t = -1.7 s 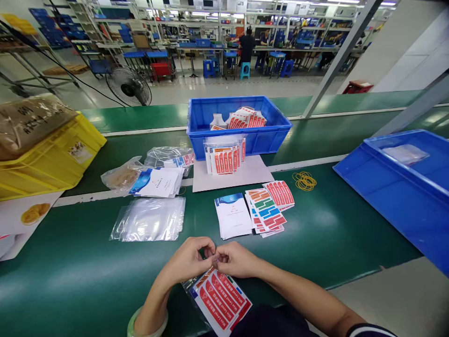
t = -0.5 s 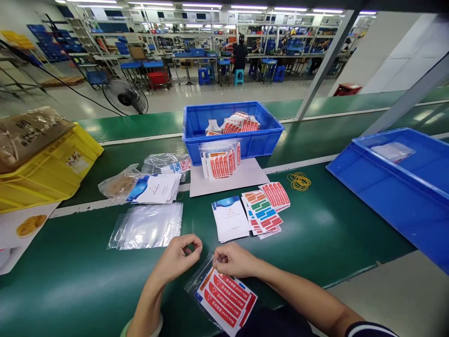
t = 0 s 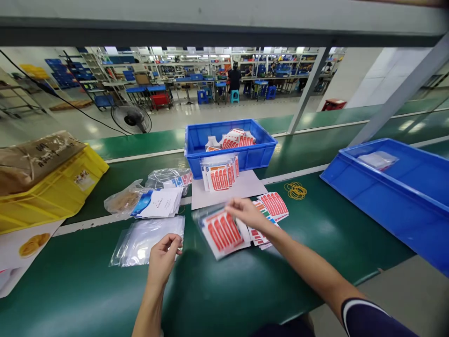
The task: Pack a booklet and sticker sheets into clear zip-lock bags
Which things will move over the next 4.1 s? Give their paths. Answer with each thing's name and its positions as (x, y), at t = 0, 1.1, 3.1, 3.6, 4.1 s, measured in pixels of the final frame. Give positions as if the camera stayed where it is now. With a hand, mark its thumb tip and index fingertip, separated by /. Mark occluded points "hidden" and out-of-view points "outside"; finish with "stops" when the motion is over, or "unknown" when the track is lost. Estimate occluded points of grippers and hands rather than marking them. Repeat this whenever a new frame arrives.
zip-lock bag filled with booklet and stickers: (222, 230) (210, 177) stops
white and blue booklet: hidden (213, 242) (232, 244) (234, 244) (236, 245)
multicolour sticker sheet: (265, 222) (265, 222) (219, 244) (220, 245) (222, 246)
left hand: (181, 237)/(181, 242) (210, 244)/(210, 233) (218, 245)/(207, 232) (219, 247)/(208, 233) (222, 248)/(211, 233)
right hand: (225, 208)/(225, 213) (225, 273)/(217, 255) (283, 213)/(275, 206) (283, 210)/(283, 214) (279, 219)/(275, 210)

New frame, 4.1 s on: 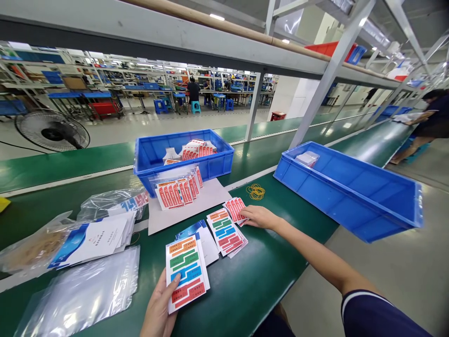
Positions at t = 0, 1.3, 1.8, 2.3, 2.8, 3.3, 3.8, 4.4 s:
white and blue booklet: (203, 264) (204, 265) (205, 265) (197, 252) hidden hidden hidden hidden
multicolour sticker sheet: (186, 271) (187, 272) (188, 272) (183, 255) (188, 276) (193, 297) (174, 309) (178, 311)
red sticker sheet: (236, 210) (236, 210) (236, 209) (176, 289) (162, 336) (167, 313) (156, 313) (162, 318)
clear zip-lock bag: (93, 293) (93, 293) (93, 293) (93, 293) (93, 293) (93, 293) (129, 294) (158, 273)
left hand: (185, 274)/(174, 259) (187, 275)/(176, 259) (186, 274)/(177, 259) (177, 294)/(179, 271) (144, 314)/(143, 314) (127, 304)/(128, 312) (151, 307)/(149, 317) (161, 305)/(168, 305)
right hand: (244, 224)/(239, 216) (245, 220)/(238, 217) (245, 215)/(240, 215) (196, 306)/(185, 295) (180, 326)/(173, 329) (180, 304)/(179, 290) (164, 295)/(159, 297) (169, 299)/(167, 307)

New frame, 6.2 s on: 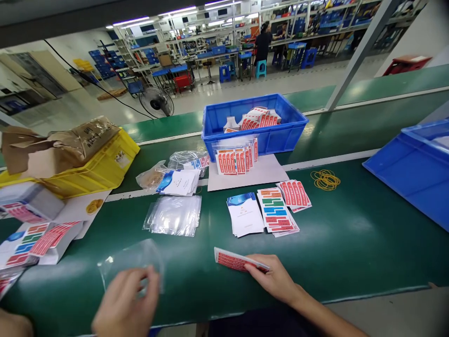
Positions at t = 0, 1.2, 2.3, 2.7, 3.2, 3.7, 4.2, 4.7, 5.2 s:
white and blue booklet: hidden (273, 293) (247, 261) hidden hidden hidden hidden hidden hidden
multicolour sticker sheet: hidden (271, 291) (241, 280) (237, 263) (232, 243) (230, 244) (231, 253) (223, 159) hidden
red sticker sheet: (237, 262) (249, 283) (227, 264) (217, 250) (218, 262) (235, 266) (239, 277) (230, 176) (236, 164)
clear zip-lock bag: (131, 266) (203, 279) (212, 251) (215, 256) (221, 254) (233, 258) (238, 270) (229, 169) (235, 159)
left hand: (164, 271)/(163, 276) (230, 271)/(233, 275) (227, 269)/(230, 271) (226, 266)/(229, 269) (222, 231)/(222, 235) (222, 236)/(220, 245) (231, 243)/(231, 250) (199, 218)/(201, 209) (215, 221)/(219, 220)
right hand: (248, 266)/(240, 266) (261, 280)/(257, 282) (239, 266)/(234, 259) (226, 259)/(227, 244) (235, 234)/(235, 238) (238, 235)/(239, 241) (234, 244)/(232, 247) (226, 154)/(226, 154) (243, 242)/(235, 222)

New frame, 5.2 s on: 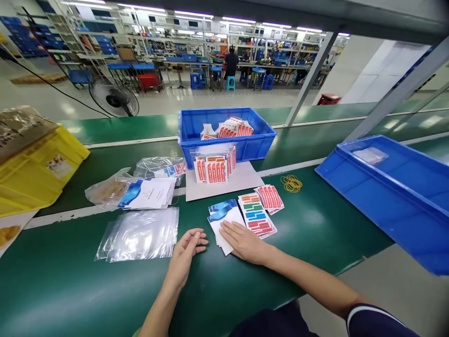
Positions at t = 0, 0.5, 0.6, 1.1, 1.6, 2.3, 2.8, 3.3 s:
white and blue booklet: (226, 223) (206, 239) (204, 240) (210, 244) (209, 254) (204, 255) (204, 254) (207, 247)
multicolour sticker sheet: (256, 214) (256, 214) (256, 214) (257, 214) (235, 259) (225, 259) (224, 258) (221, 228)
red sticker sheet: (270, 198) (270, 198) (270, 198) (270, 198) (270, 198) (269, 196) (269, 196) (223, 248)
left hand: (199, 233)/(203, 231) (196, 234)/(197, 227) (195, 233)/(196, 227) (200, 236)/(201, 227) (210, 239)/(215, 233) (219, 247)/(213, 233) (217, 246)/(213, 232) (213, 241)/(217, 230)
right hand: (229, 252)/(220, 232) (243, 232)/(241, 208) (252, 213)/(248, 199) (251, 199)/(250, 195) (234, 224)/(235, 223) (278, 207)/(269, 200) (277, 205)/(279, 208) (223, 273)/(221, 267)

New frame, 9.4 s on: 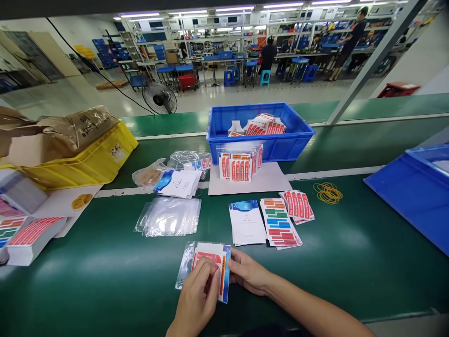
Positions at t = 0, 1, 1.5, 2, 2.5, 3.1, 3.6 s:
white and blue booklet: (227, 273) (234, 254) (205, 265) (207, 271) (215, 275) (216, 277) (219, 290)
multicolour sticker sheet: (223, 274) (229, 254) (227, 245) (232, 251) (233, 254) (231, 254) (232, 262)
red sticker sheet: (208, 267) (217, 268) (222, 269) (227, 275) (233, 275) (233, 275) (238, 288)
clear zip-lock bag: (196, 266) (219, 265) (219, 265) (223, 268) (229, 270) (230, 270) (235, 283)
left hand: (217, 276)/(220, 285) (221, 241)/(222, 249) (216, 237)/(218, 244) (222, 242)/(222, 247) (221, 243)/(218, 253) (223, 246)/(220, 254) (231, 253)/(230, 261)
right hand: (226, 266)/(216, 258) (236, 246)/(235, 250) (236, 250)/(230, 243) (237, 247)/(236, 242) (240, 243)/(241, 236) (240, 245)/(243, 250) (234, 256)/(234, 258)

